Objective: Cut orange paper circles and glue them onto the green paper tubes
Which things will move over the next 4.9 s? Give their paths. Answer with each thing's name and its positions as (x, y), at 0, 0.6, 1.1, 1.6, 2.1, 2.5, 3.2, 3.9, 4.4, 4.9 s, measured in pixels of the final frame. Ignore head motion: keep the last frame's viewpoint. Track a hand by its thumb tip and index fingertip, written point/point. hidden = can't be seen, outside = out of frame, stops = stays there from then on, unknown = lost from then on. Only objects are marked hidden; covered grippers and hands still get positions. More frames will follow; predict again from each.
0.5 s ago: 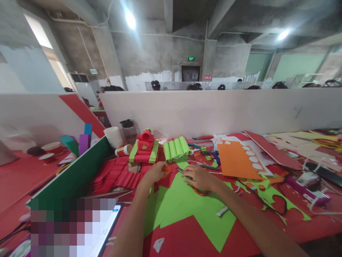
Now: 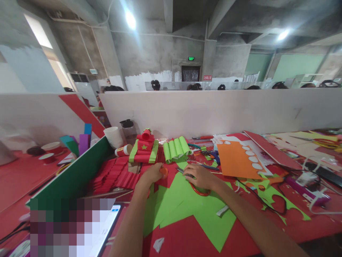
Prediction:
orange paper circle: (174, 169) (184, 167) (188, 171) (188, 171) (188, 170) (186, 168) (186, 169) (171, 181) stops
right hand: (186, 178)/(183, 177) (185, 171)/(183, 168) (188, 170)/(188, 163) (189, 171)/(188, 163) (188, 169)/(188, 162) (188, 168)/(188, 161) (188, 169)/(188, 162) (189, 167)/(188, 166) (192, 164)/(190, 155) (186, 153)/(183, 148)

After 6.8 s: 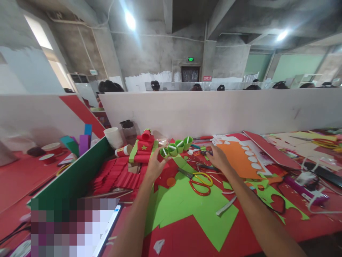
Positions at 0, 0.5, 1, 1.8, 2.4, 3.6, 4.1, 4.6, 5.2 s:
row of green paper tubes: (176, 148) (177, 147) (175, 146) (177, 147) (178, 147) (177, 148) (178, 149) (176, 153) (179, 155)
blue hot glue gun: (214, 154) (214, 154) (215, 139) (211, 135) (214, 140) (213, 144) (213, 142) (201, 149) (195, 154)
left hand: (170, 157)/(167, 148) (171, 157)/(168, 148) (170, 156)/(165, 146) (171, 157)/(167, 148) (172, 157)/(168, 147) (171, 157)/(168, 147) (173, 158)/(170, 147) (175, 160)/(172, 149) (176, 162)/(173, 150)
right hand: (207, 153)/(206, 149) (215, 158)/(217, 155) (217, 144)/(219, 143) (214, 150)/(212, 143) (210, 146)/(209, 144) (207, 148)/(209, 148) (210, 143)/(209, 148) (198, 152)/(196, 160) (191, 157)/(195, 166)

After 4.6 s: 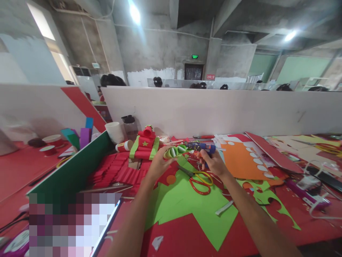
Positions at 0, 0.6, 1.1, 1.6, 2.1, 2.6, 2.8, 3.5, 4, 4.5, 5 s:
row of green paper tubes: (178, 151) (181, 153) (183, 153) (185, 151) (186, 150) (186, 149) (186, 149) (186, 149) (185, 148) stops
blue hot glue gun: (204, 148) (196, 153) (195, 154) (196, 152) (195, 153) (194, 154) (195, 154) (194, 154) (193, 155) (195, 154) (196, 153)
right hand: (200, 150)/(198, 159) (193, 156)/(196, 165) (191, 157)/(194, 165) (192, 155)/(194, 164) (191, 157)/(195, 165) (190, 158)/(191, 162) (191, 158)/(192, 164) (190, 158)/(194, 166) (190, 160)/(193, 166) (191, 159)/(196, 166) (192, 158)/(198, 166)

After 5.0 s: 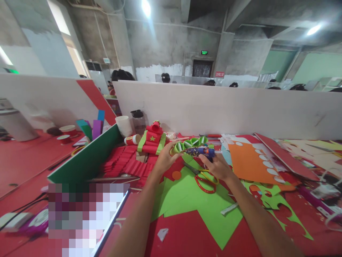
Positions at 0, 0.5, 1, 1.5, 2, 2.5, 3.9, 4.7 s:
right hand: (200, 156)/(206, 164) (201, 155)/(204, 162) (200, 155)/(205, 164) (202, 154)/(202, 158) (202, 153)/(205, 161) (203, 152)/(206, 160) (200, 155)/(201, 159) (203, 152)/(204, 159)

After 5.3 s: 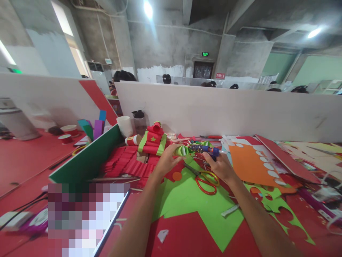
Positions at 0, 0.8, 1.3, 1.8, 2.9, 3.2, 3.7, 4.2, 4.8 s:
row of green paper tubes: (188, 151) (187, 149) (187, 147) (187, 150) (190, 146) (186, 146) (184, 144) (186, 145) (186, 147)
blue hot glue gun: (208, 150) (207, 149) (208, 149) (207, 150) (212, 151) (215, 154) (222, 147) (218, 154) (219, 159)
left hand: (185, 158)/(184, 146) (185, 157)/(182, 145) (184, 155)/(181, 144) (186, 158)/(184, 146) (183, 154)/(180, 144) (181, 151)/(177, 142) (178, 148)/(174, 142) (180, 150)/(176, 142) (181, 152)/(178, 143)
right hand: (204, 153)/(207, 161) (204, 152)/(207, 161) (204, 153)/(208, 163) (203, 153)/(205, 159) (212, 155)/(207, 164) (220, 167)/(211, 167) (223, 161)/(225, 159) (217, 161)/(222, 162) (195, 167)/(196, 166)

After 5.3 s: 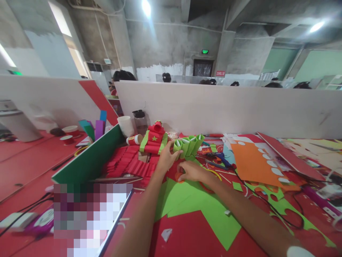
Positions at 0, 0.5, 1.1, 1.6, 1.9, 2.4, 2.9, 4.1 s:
orange paper circle: (179, 176) (181, 173) (188, 144) (183, 148) stops
left hand: (182, 151)/(178, 142) (181, 151)/(179, 142) (185, 155)/(183, 145) stops
right hand: (179, 182)/(179, 174) (182, 172)/(182, 171) (187, 141)/(187, 142) (184, 146)/(186, 145) (185, 145)/(187, 144) (185, 144)/(184, 139) (187, 150)/(179, 143) (182, 148)/(176, 141)

